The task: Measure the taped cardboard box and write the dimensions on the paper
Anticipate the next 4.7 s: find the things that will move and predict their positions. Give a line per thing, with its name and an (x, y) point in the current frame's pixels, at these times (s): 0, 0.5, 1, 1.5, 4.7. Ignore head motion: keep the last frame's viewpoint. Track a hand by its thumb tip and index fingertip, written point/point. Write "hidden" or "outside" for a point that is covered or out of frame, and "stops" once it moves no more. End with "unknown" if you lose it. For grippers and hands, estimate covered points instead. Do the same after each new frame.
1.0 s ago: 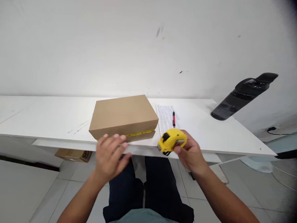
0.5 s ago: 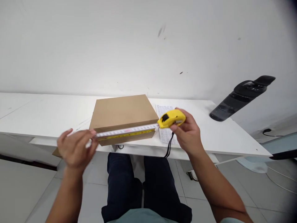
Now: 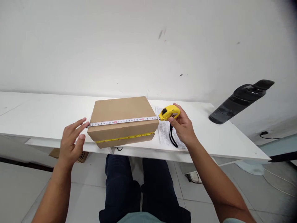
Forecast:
yellow tape measure: (169, 113) (168, 113) (168, 114) (165, 146) (192, 154)
left hand: (85, 134)/(89, 123) (92, 135)/(90, 125) (91, 135)/(89, 128) (129, 162)/(133, 168) (114, 156)/(117, 155)
right hand: (168, 118)/(172, 104) (167, 118)/(170, 104) (168, 119)/(175, 109) (164, 157)/(163, 137) (193, 172)/(194, 139)

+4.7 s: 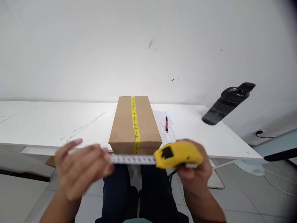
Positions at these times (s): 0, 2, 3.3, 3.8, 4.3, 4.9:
cardboard box with yellow tape: (135, 125) (135, 125) (121, 132) (112, 119) stops
yellow tape measure: (178, 155) (174, 173) (145, 181) (169, 165) (137, 191) (174, 172)
right hand: (178, 172)/(180, 141) (179, 189)/(176, 152) (151, 188)/(147, 143) (171, 173)/(166, 146) (145, 210)/(137, 180) (180, 144)/(182, 140)

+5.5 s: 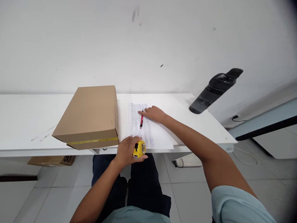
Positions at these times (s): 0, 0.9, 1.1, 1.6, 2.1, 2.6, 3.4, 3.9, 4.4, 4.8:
yellow tape measure: (139, 149) (140, 149) (140, 149) (140, 149) (140, 149) (140, 150) (140, 150) (140, 150) (140, 144) (129, 173)
red and black pen: (142, 120) (162, 113) (160, 113) (160, 113) (160, 113) (160, 113) (160, 113) (158, 113) (156, 116) (137, 128)
left hand: (146, 157)/(142, 139) (149, 156)/(140, 139) (149, 156)/(141, 139) (148, 155)/(141, 139) (149, 157)/(141, 139) (149, 157)/(140, 139) (149, 157)/(141, 139) (148, 156)/(140, 140) (149, 155)/(140, 136) (144, 193)/(127, 160)
right hand: (148, 114)/(142, 113) (150, 113)/(153, 119) (149, 114)/(154, 120) (149, 115)/(154, 120) (150, 115)/(154, 120) (150, 115)/(155, 120) (151, 115)/(157, 119) (152, 115)/(158, 119) (151, 113)/(150, 114) (148, 117)/(144, 113)

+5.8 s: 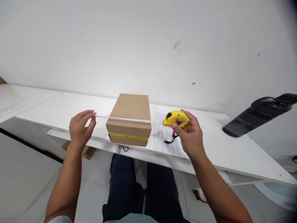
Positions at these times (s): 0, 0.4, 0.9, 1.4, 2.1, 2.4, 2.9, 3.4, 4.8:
cardboard box with yellow tape: (130, 119) (130, 119) (130, 119) (130, 119) (131, 118) (137, 122) (136, 118) stops
yellow tape measure: (176, 119) (163, 121) (162, 120) (156, 148) (181, 137) (197, 137) (177, 132) (157, 130) (180, 119)
left hand: (95, 119)/(96, 115) (104, 125)/(109, 118) (109, 127)/(109, 121) (141, 153)/(144, 153) (146, 127)/(148, 118) (120, 132)/(129, 125) (116, 125)/(124, 120) (118, 132)/(125, 134) (103, 123)/(108, 119)
right hand: (170, 125)/(179, 112) (159, 126)/(165, 112) (158, 125)/(164, 111) (155, 155)/(156, 144) (177, 138)/(184, 136) (191, 136)/(202, 136) (171, 136)/(179, 127) (153, 137)/(157, 124) (177, 124)/(182, 109)

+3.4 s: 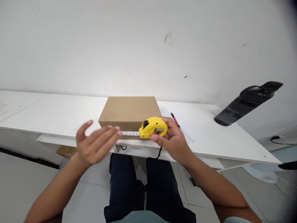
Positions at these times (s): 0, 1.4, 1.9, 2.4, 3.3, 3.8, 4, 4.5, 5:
cardboard box with yellow tape: (130, 116) (130, 116) (130, 116) (130, 117) (148, 101) (145, 112) (144, 123) (148, 120) (148, 120)
yellow tape measure: (154, 128) (175, 114) (159, 155) (157, 146) (188, 130) (174, 153) (168, 158) (175, 162) (206, 128)
left hand: (113, 133)/(121, 135) (97, 125)/(101, 120) (139, 166)/(148, 177) (110, 129)/(104, 125) (134, 83)/(126, 81) (136, 82)/(129, 80) (139, 94)/(134, 95) (164, 187)/(163, 166) (100, 135)/(99, 136)
right hand: (151, 136)/(154, 122) (173, 119)/(177, 103) (157, 166)/(157, 145) (157, 148)/(154, 136) (189, 134)/(205, 111) (184, 161)/(169, 121) (175, 165)/(166, 127) (181, 177)/(182, 136) (200, 137)/(213, 117)

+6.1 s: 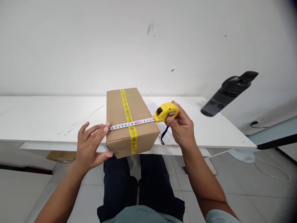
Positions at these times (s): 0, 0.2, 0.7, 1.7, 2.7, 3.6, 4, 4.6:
cardboard box with yellow tape: (131, 123) (130, 121) (117, 105) stops
yellow tape measure: (167, 113) (167, 113) (170, 165) (165, 157) (152, 150) stops
red and black pen: (167, 115) (167, 115) (167, 115) (167, 115) (173, 114) stops
sheet of paper with handwriting: (163, 127) (163, 127) (163, 127) (166, 122) (158, 126) stops
left hand: (114, 153)/(109, 129) (110, 138)/(103, 127) (146, 186)/(151, 196) (176, 181)/(171, 148) (161, 161)/(155, 142) (162, 158)/(155, 140) stops
right hand: (166, 118)/(170, 102) (166, 118)/(170, 104) (177, 172)/(173, 152) (178, 142)/(175, 138) (164, 110)/(161, 112) (162, 115)/(167, 121) stops

